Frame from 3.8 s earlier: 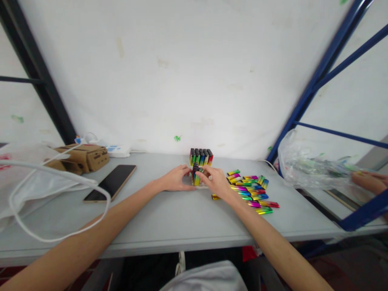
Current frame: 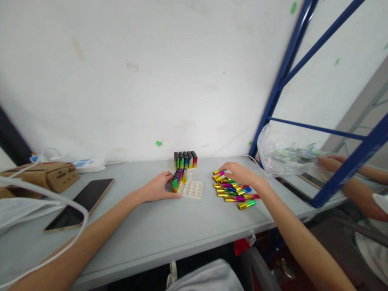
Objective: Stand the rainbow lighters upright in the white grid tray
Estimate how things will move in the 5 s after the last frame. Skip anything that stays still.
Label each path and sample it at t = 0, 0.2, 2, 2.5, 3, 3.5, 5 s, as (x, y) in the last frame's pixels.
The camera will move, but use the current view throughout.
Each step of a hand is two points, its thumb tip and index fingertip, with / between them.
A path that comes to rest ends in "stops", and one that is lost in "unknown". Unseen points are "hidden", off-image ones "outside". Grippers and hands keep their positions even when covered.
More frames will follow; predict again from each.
pink-gold rainbow lighter: hidden (222, 178) hidden (191, 171) (196, 171) (185, 180) (184, 178)
pink-gold rainbow lighter: hidden hidden (233, 175) (233, 175) (233, 175) (233, 175) (228, 162)

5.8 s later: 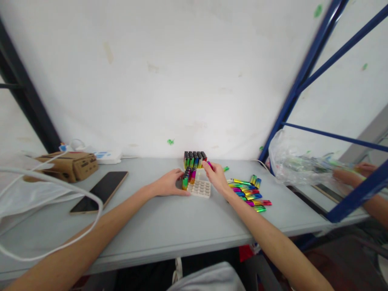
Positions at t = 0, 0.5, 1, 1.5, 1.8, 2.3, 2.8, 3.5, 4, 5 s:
pink-gold rainbow lighter: (210, 165) (204, 171) (193, 178) stops
pink-gold rainbow lighter: hidden hidden hidden hidden (243, 204) (241, 201) (235, 171) (224, 174) stops
silver-gold rainbow lighter: hidden hidden hidden hidden hidden hidden (224, 181) (224, 181) (223, 170) (205, 173)
right hand: (203, 162)/(208, 172) (198, 169)/(200, 175) (192, 179)/(196, 182) (211, 170)/(214, 176) (251, 188)/(249, 187) (245, 202)/(243, 200) (236, 165)/(234, 166) (229, 180)/(226, 179) (224, 171)/(224, 169) (199, 167)/(207, 177)

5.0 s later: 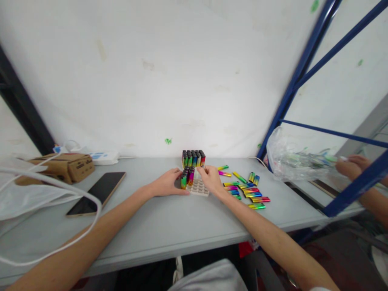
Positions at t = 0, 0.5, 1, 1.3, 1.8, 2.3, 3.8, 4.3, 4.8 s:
silver-gold rainbow lighter: (203, 171) (200, 172) (192, 180) stops
green-gold rainbow lighter: hidden hidden hidden hidden hidden (232, 187) (205, 170) stops
right hand: (197, 166)/(205, 176) (194, 169)/(196, 175) (189, 178)/(197, 184) (188, 182)/(193, 183) (187, 181)/(195, 184) (229, 192)/(228, 190) (203, 162)/(207, 174) (203, 163)/(206, 178) (198, 167)/(197, 171)

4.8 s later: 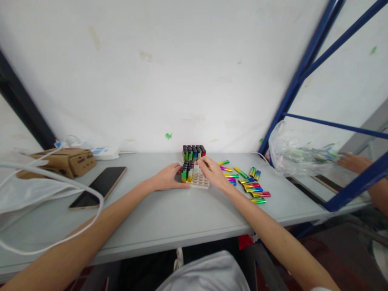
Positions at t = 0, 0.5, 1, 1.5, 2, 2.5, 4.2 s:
green-gold rainbow lighter: (202, 166) (191, 175) (187, 177) stops
red-gold rainbow lighter: (261, 195) (261, 195) (261, 195) (261, 195) (261, 195) (261, 193) (196, 162)
right hand: (197, 161)/(197, 166) (188, 177)/(192, 173) (213, 155)/(216, 162) (222, 169)/(221, 166) (257, 176)/(254, 174) (267, 198)/(262, 192) (195, 160)/(193, 163)

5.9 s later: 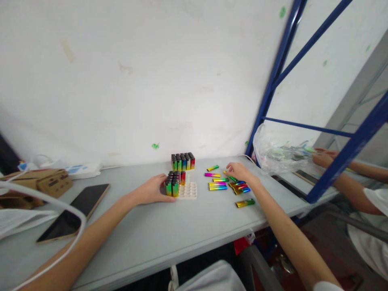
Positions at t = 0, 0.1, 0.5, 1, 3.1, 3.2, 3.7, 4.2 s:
green-gold rainbow lighter: (230, 176) (228, 172) (211, 154) (197, 169) (183, 180) stops
green-gold rainbow lighter: (240, 175) (240, 175) (240, 175) (240, 175) (240, 174) (241, 174) (223, 165) (196, 164)
right hand: (226, 173)/(227, 170) (226, 173)/(226, 171) (209, 152)/(206, 156) (194, 160)/(194, 168) (240, 169)/(245, 168) (238, 171)/(243, 170) (219, 164)/(221, 166) (191, 162)/(198, 172)

